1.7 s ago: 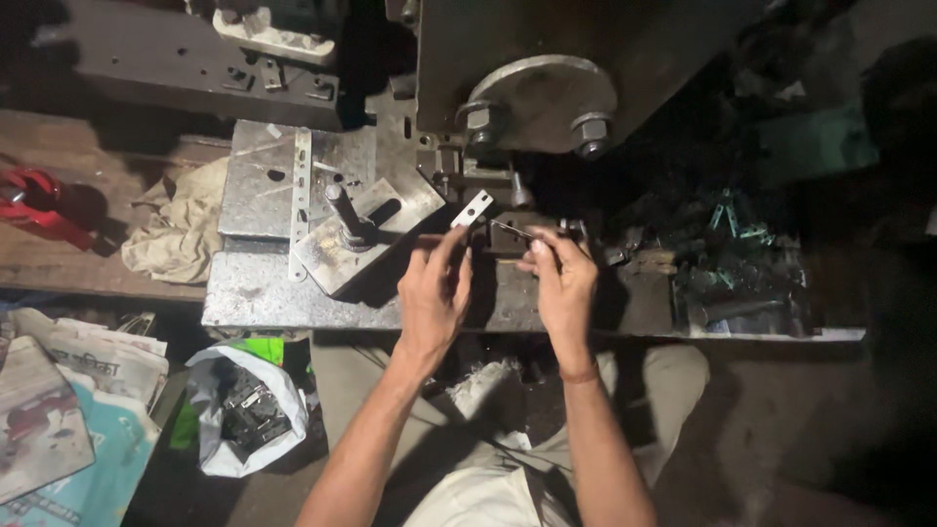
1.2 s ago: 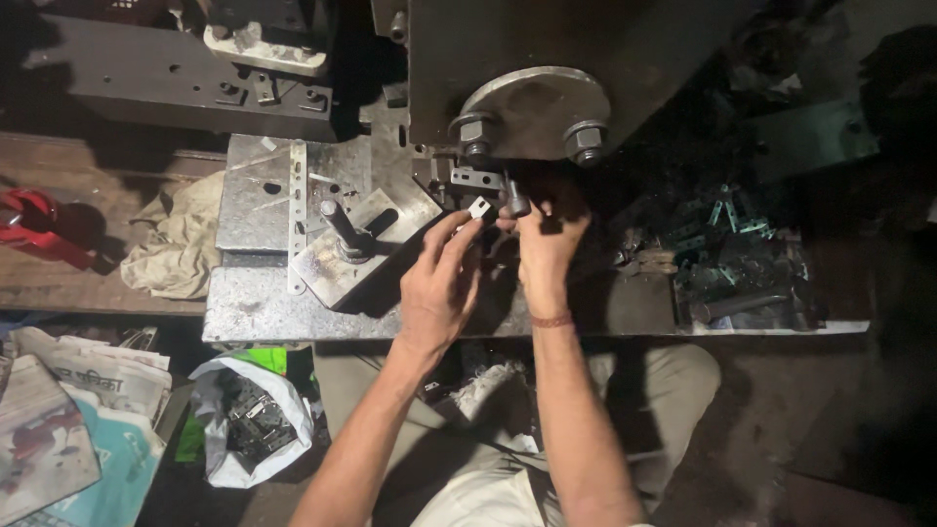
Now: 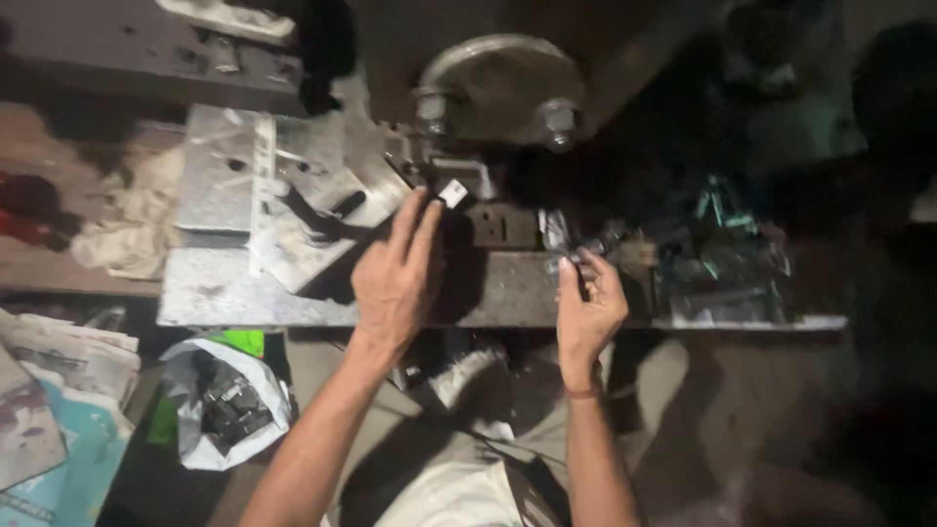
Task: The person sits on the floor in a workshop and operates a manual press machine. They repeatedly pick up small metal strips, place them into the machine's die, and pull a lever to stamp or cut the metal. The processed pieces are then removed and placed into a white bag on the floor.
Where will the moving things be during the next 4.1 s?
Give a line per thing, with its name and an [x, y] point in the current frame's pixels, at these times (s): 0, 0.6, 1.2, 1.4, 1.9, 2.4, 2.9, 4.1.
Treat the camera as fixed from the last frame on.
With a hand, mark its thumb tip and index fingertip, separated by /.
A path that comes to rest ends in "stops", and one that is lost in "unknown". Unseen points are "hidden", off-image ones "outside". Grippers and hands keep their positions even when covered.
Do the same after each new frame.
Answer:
shiny metal strip with holes: [448, 198] [440, 217] hidden hidden hidden hidden hidden hidden
small metal strip with holes: hidden [558, 268] [568, 285] [524, 335] [474, 319] [515, 162] [492, 179] [445, 246]
left hand: [431, 244]/[434, 201] [417, 248]/[425, 208] [173, 450]/[159, 446] [229, 403]/[219, 391] [477, 326]/[479, 300] [432, 274]/[408, 230] [426, 277]/[402, 236] [413, 276]/[396, 243]
right hand: [562, 260]/[578, 248] [561, 263]/[591, 243] [571, 295]/[579, 286] [532, 332]/[542, 324] [492, 344]/[496, 319] [509, 177]/[514, 186] [494, 190]/[502, 205] [452, 253]/[459, 232]

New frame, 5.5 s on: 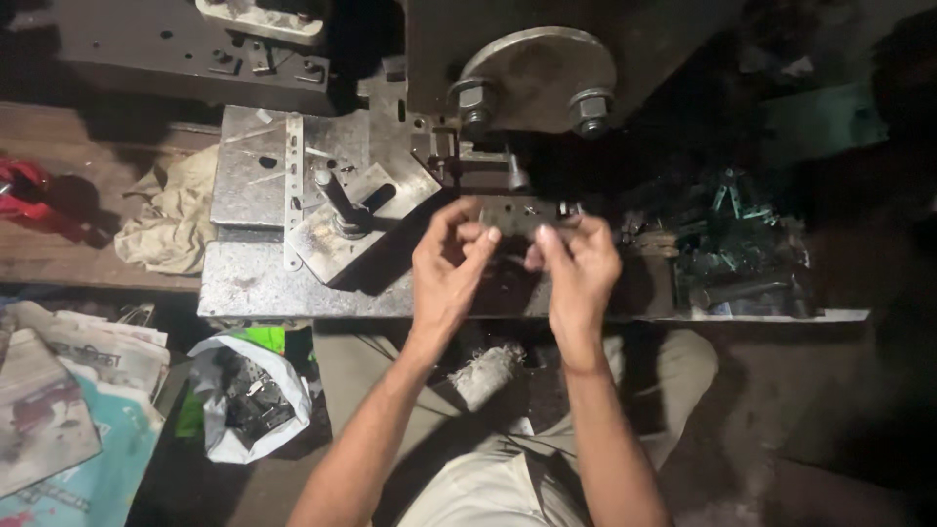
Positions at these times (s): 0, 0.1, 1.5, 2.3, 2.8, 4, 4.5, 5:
small metal strip with holes: [517, 217] [522, 188] [499, 159] [329, 344] [244, 381] hidden hidden hidden
small metal strip with holes: hidden hidden hidden [608, 254] [586, 277] [554, 164] [513, 146] [487, 240]
left hand: [492, 235]/[479, 212] [498, 233]/[473, 198] [483, 231]/[494, 179] [345, 357]/[338, 344] [258, 365]/[229, 357] [473, 242]/[466, 214] [472, 239]/[463, 215] [485, 245]/[475, 220]
right hand: [545, 230]/[557, 219] [549, 199]/[563, 195] [585, 199]/[598, 188] [589, 256]/[612, 237] [584, 274]/[593, 262] [560, 201]/[565, 197] [522, 170]/[530, 179] [512, 254]/[512, 241]

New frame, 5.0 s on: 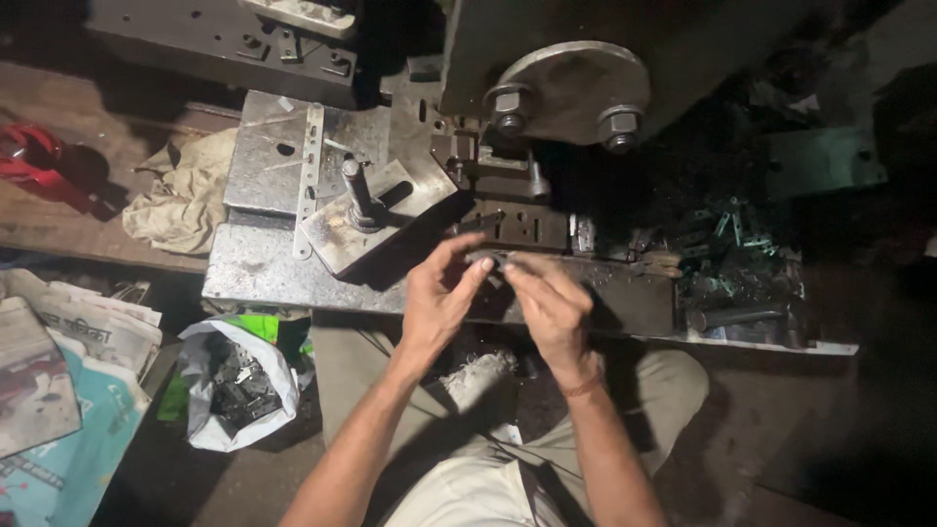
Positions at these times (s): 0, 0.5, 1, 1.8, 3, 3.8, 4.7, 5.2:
small metal strip with holes: [489, 258] [518, 196] [498, 165] [495, 212] [256, 391] hidden hidden hidden
small metal strip with holes: hidden hidden hidden hidden hidden [540, 281] [544, 178] [509, 253]
left hand: [487, 262]/[477, 236] [499, 251]/[470, 202] [499, 248]/[499, 200] [478, 248]/[488, 204] [278, 375]/[242, 359] [543, 285]/[550, 263] [473, 269]/[458, 235] [490, 258]/[488, 238]
right hand: [514, 271]/[514, 258] [547, 221]/[554, 215] [543, 191]/[569, 181] [616, 263]/[634, 250] [567, 217]/[587, 215] [545, 304]/[557, 289] [552, 195]/[564, 207] [527, 257]/[532, 233]

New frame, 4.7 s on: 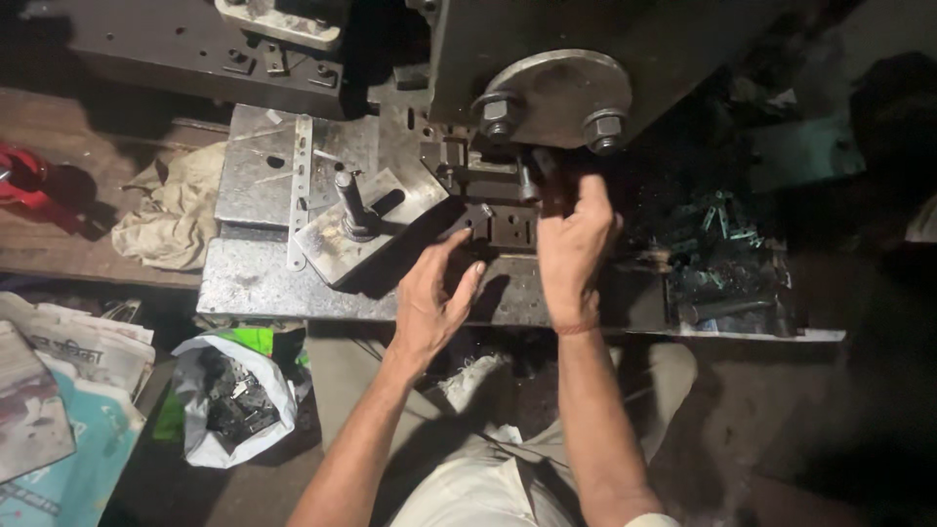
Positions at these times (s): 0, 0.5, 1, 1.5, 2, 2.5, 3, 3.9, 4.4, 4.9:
small metal strip with holes: [548, 176] [514, 249] [496, 159] [495, 159] [488, 199] [343, 311] [236, 394] hidden hidden hidden
small metal strip with holes: hidden hidden hidden hidden hidden hidden [590, 235] [555, 180] [513, 165] [493, 239]
left hand: [478, 267]/[463, 233] [495, 255]/[492, 236] [494, 240]/[491, 200] [483, 238]/[498, 174] [464, 253]/[475, 206] [414, 305]/[423, 277] [238, 388]/[206, 378] [489, 260]/[481, 231] [470, 251]/[462, 231] [483, 257]/[467, 224]
right hand: [554, 192]/[566, 205] [531, 254]/[535, 230] [534, 185]/[541, 184] [520, 172]/[525, 178] [638, 248]/[649, 237] [596, 233]/[605, 211] [579, 237]/[596, 224] [549, 200]/[557, 194] [540, 203]/[542, 204] [522, 250]/[516, 233]

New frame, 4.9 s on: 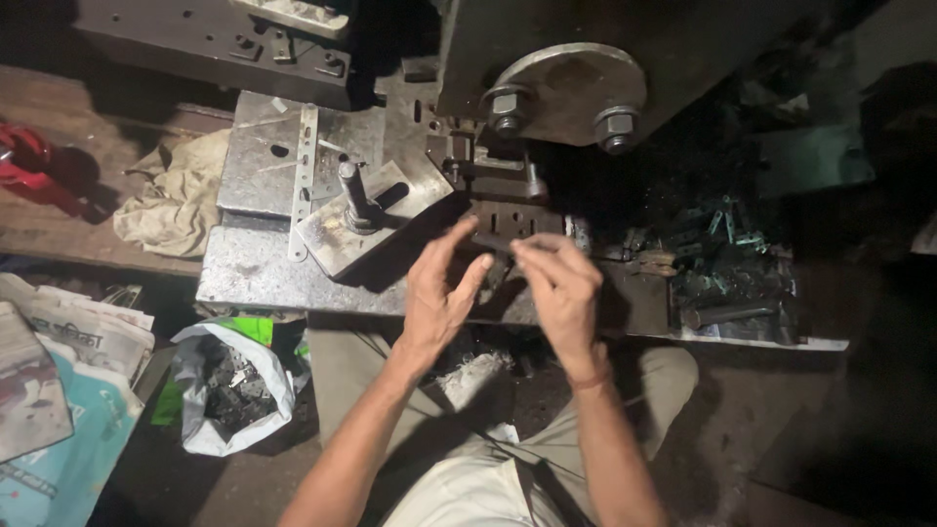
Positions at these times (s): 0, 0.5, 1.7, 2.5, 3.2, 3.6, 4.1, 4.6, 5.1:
small metal strip with holes: [495, 243] [513, 219] [503, 164] [480, 288] [481, 275] [371, 373] [235, 405] hidden hidden
small metal strip with holes: hidden hidden hidden hidden hidden [608, 252] [632, 247] [550, 265] [519, 247]
left hand: [485, 261]/[469, 227] [490, 243]/[474, 207] [474, 233]/[489, 166] [465, 304]/[476, 276] [487, 300]/[482, 282] [359, 390]/[355, 377] [247, 401]/[207, 395] [534, 262]/[536, 252] [509, 247]/[516, 233]
right hand: [524, 255]/[518, 238] [538, 230]/[544, 226] [579, 234]/[602, 216] [605, 291]/[618, 278] [599, 261]/[606, 249] [590, 263]/[603, 248] [654, 254]/[649, 252] [548, 305]/[569, 270] [522, 280]/[537, 249]

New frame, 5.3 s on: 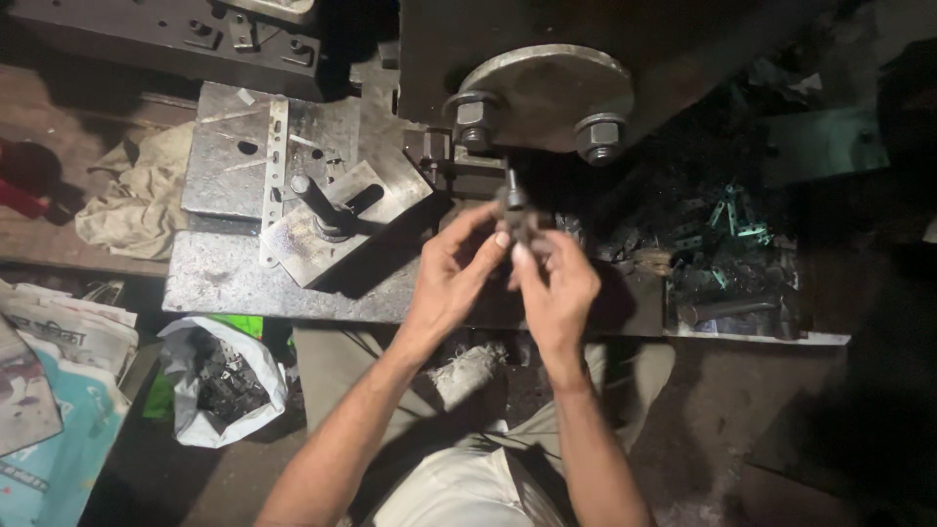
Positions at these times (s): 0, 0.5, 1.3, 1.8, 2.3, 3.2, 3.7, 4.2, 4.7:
small metal strip with holes: [515, 222] [565, 192] [526, 197] [500, 175] [481, 189] [454, 185] [441, 169] [554, 222] [549, 207]
left hand: [501, 240]/[497, 207] [451, 235]/[444, 213] [447, 233]/[442, 213] [446, 234]/[442, 213] [445, 237]/[443, 213] [440, 239]/[437, 222] [437, 239]/[437, 226] [464, 247]/[454, 222] [446, 312]/[465, 291]
right hand: [518, 250]/[529, 228] [546, 201]/[555, 192] [520, 216]/[536, 207] [497, 207]/[509, 189] [478, 216]/[491, 189] [448, 207]/[458, 175] [442, 197]/[443, 178] [565, 243]/[569, 227] [570, 231]/[581, 216]

